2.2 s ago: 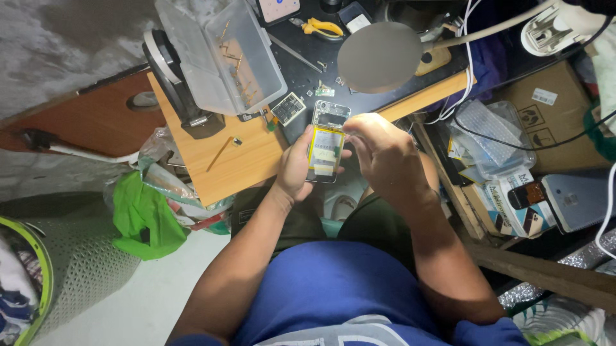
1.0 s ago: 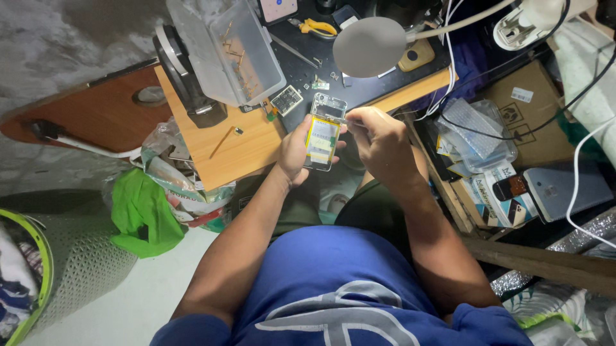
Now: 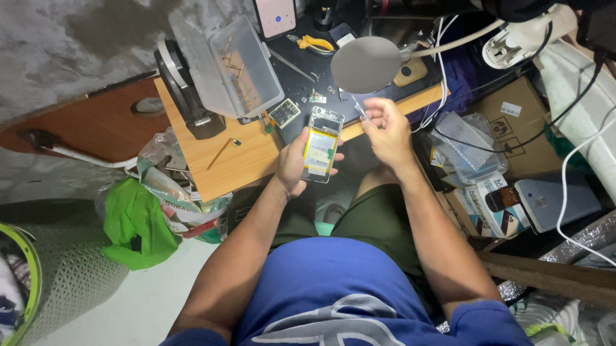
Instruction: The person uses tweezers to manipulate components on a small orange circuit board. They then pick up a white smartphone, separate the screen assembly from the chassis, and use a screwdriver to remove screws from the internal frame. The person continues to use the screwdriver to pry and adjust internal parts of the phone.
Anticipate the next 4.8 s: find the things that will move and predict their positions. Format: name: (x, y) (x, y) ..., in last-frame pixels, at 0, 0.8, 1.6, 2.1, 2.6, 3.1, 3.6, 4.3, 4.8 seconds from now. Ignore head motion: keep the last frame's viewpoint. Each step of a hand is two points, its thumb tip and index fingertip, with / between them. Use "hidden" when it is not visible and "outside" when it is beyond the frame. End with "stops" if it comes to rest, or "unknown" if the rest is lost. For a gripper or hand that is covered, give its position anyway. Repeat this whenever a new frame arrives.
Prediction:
silver precision screwdriver with red cap: (364, 114) hidden (351, 134) (349, 134) (350, 137) (366, 143) (383, 149) (354, 164) (351, 129)
right hand: (363, 120)/(367, 107) (356, 84)/(361, 88) (339, 132)/(340, 128) (334, 131)/(340, 130) (338, 129)/(343, 129) (355, 90)/(365, 88) (379, 120)/(369, 134) (360, 171)/(358, 161) (338, 129)/(340, 119)

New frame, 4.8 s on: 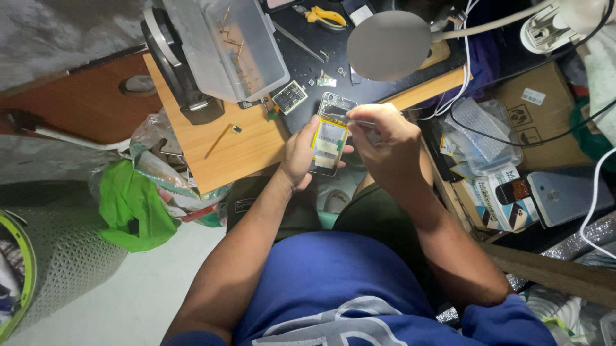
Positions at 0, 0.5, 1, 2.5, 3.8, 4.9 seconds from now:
silver precision screwdriver with red cap: (366, 125) (358, 125) (355, 124) hidden (357, 137) (388, 101)
right hand: (352, 124)/(354, 114) (344, 123)/(346, 117) (340, 121)/(344, 119) (333, 123)/(332, 110) (345, 133)/(349, 122) (389, 103)/(383, 84)

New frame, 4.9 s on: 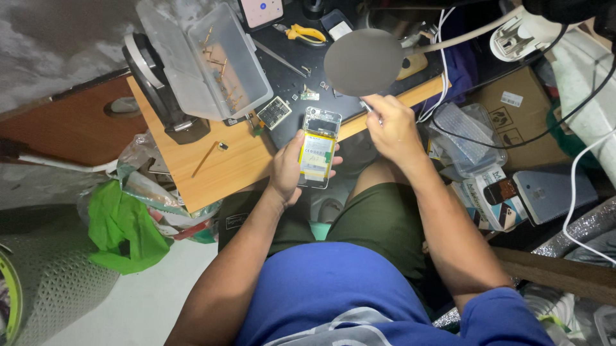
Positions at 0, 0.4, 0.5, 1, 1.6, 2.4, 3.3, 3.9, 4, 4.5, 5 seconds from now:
silver precision screwdriver with red cap: (371, 111) (369, 109) (370, 105) (374, 98) (371, 102) (367, 107) (354, 135) (353, 135) (353, 135) (361, 133) (360, 132)
left hand: (298, 131)/(329, 135) (298, 131)/(328, 135) (298, 131)/(328, 135) (300, 132)/(329, 135) (301, 132)/(329, 137) (301, 132)/(330, 137) (304, 134)/(331, 138) (304, 135)/(331, 139) (304, 134)/(331, 138) (303, 139)/(317, 121) (305, 138)/(314, 117)
right hand: (372, 113)/(366, 95) (373, 111)/(361, 94) (373, 111)/(360, 98) (362, 89)/(365, 80) (363, 89)/(366, 80) (352, 103)/(353, 97) (349, 136)/(348, 128) (341, 134)/(340, 127) (340, 133)/(339, 128) (344, 124)/(350, 122) (346, 127)/(348, 123)

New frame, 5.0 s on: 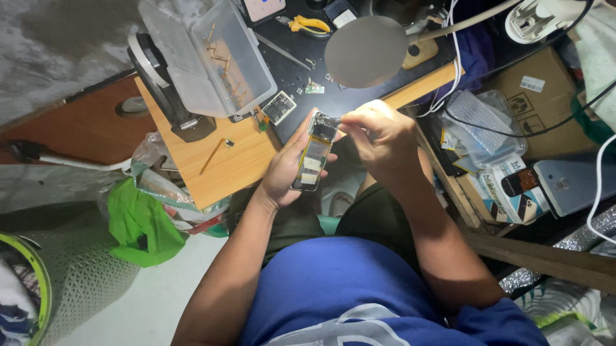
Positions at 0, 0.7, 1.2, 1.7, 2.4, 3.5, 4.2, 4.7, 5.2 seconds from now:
silver precision screwdriver with red cap: (358, 127) (348, 126) (341, 119) (339, 121) (341, 124) (340, 125) (342, 125) stops
right hand: (343, 122)/(346, 118) (332, 124)/(338, 122) (330, 121)/(338, 120) (330, 123)/(328, 110) (327, 125)/(328, 116) (328, 129)/(328, 117) (328, 127)/(329, 118) stops

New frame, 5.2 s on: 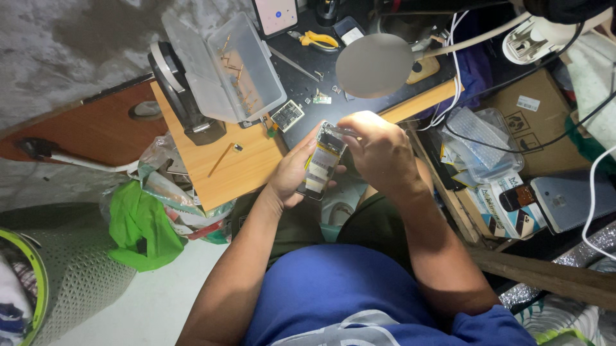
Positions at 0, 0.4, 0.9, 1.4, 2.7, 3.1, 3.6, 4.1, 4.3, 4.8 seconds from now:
silver precision screwdriver with red cap: (354, 135) (367, 139) (372, 132) (343, 125) (328, 117) (329, 121) (353, 114) (379, 107) (377, 124) (381, 139)
right hand: (343, 133)/(343, 124) (354, 139)/(355, 127) (371, 137)/(376, 130) (334, 130)/(335, 123) (325, 128)/(338, 124) (329, 131)/(337, 126) (353, 86)/(359, 76) (372, 106)/(371, 99) (372, 129)/(374, 118) (374, 141)/(376, 130)

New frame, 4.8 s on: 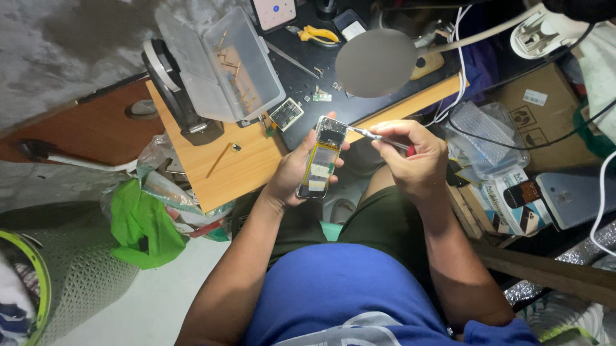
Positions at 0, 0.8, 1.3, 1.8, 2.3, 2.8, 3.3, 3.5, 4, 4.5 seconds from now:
silver precision screwdriver with red cap: (383, 139) (365, 137) (365, 135) (358, 132) (357, 132) (358, 129) (358, 128) (354, 130) (360, 134) (377, 130)
right hand: (376, 141)/(378, 130) (348, 138)/(355, 127) (347, 133)/(354, 127) (346, 130)/(348, 119) (344, 129)/(346, 118) (343, 130)/(345, 118) (342, 132)/(344, 116) (341, 133)/(343, 119) (346, 137)/(348, 127) (371, 130)/(369, 120)

